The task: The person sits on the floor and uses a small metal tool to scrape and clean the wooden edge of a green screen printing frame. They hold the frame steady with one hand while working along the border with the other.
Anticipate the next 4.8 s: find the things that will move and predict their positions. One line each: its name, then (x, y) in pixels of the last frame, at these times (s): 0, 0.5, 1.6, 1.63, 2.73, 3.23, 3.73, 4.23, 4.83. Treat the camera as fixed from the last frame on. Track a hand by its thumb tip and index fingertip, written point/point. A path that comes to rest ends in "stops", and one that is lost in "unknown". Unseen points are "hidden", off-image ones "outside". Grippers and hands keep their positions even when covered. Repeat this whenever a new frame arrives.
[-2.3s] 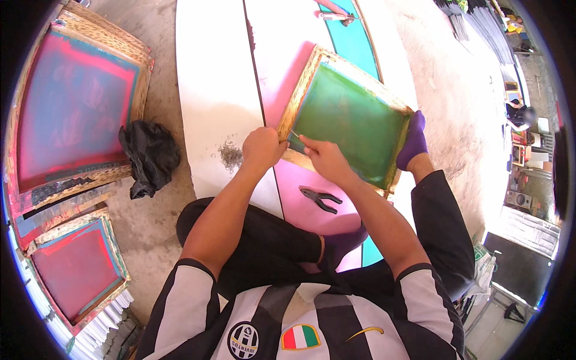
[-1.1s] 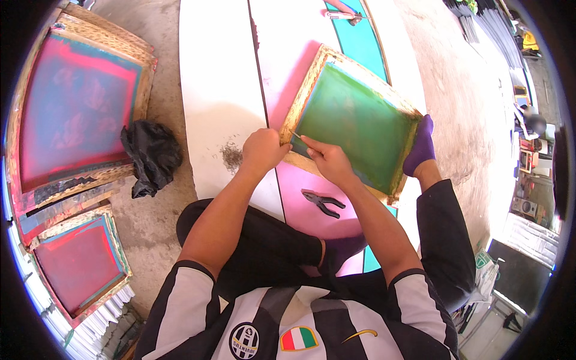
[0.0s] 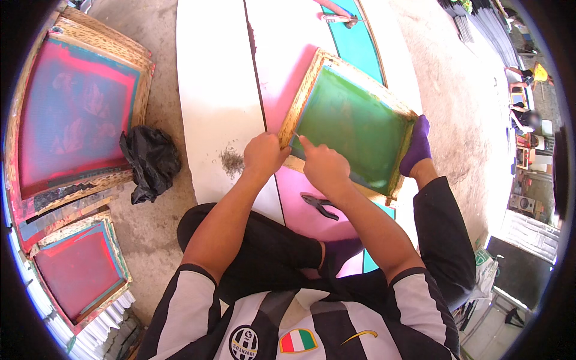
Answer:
wooden printing frame with green screen: (350, 127) (350, 126) (350, 127) (350, 127) (349, 128) (350, 127) (349, 127) (352, 144) (345, 150)
small screwdriver with red and black handle: (302, 140) (302, 143) (304, 141) (304, 141) (302, 146) (304, 147) (335, 164) (332, 175) (326, 159)
right hand: (309, 156)/(305, 144) (306, 153)/(302, 139) (311, 154)/(306, 143) (312, 154)/(307, 143) (304, 155)/(303, 142) (308, 145)/(299, 141) (328, 168)/(336, 166) (325, 180)/(334, 179) (312, 173)/(326, 160)

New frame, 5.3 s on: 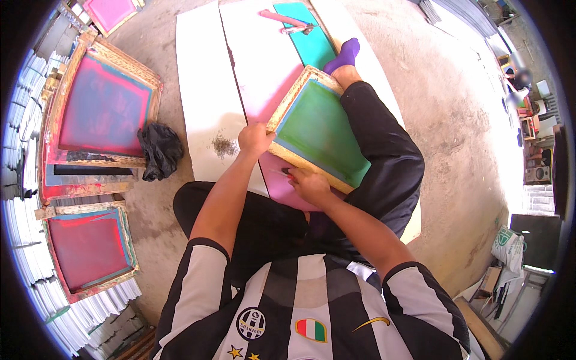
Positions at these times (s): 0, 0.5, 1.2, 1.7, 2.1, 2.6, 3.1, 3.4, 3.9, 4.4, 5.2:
small screwdriver with red and black handle: (297, 160) (294, 180) (286, 171) (314, 130) (298, 145) (293, 147) (291, 148) (291, 149) (293, 148) (292, 146) (290, 150)
black pliers: (286, 171) (290, 185) (292, 178) (312, 156) (326, 141) stops
left hand: (274, 135)/(266, 131) (273, 136)/(266, 132) (273, 142)/(267, 137) (276, 157)/(266, 154) (277, 159)/(267, 156) (278, 157)/(269, 154) stops
right hand: (292, 181)/(292, 171) (295, 188)/(294, 184) (284, 181)/(288, 172) (316, 137)/(322, 133) (299, 154)/(297, 143) (297, 157)/(293, 146) (294, 154)/(289, 142) (294, 155)/(290, 148) (297, 148)/(290, 145) (299, 155)/(293, 146) (295, 152)/(291, 144)

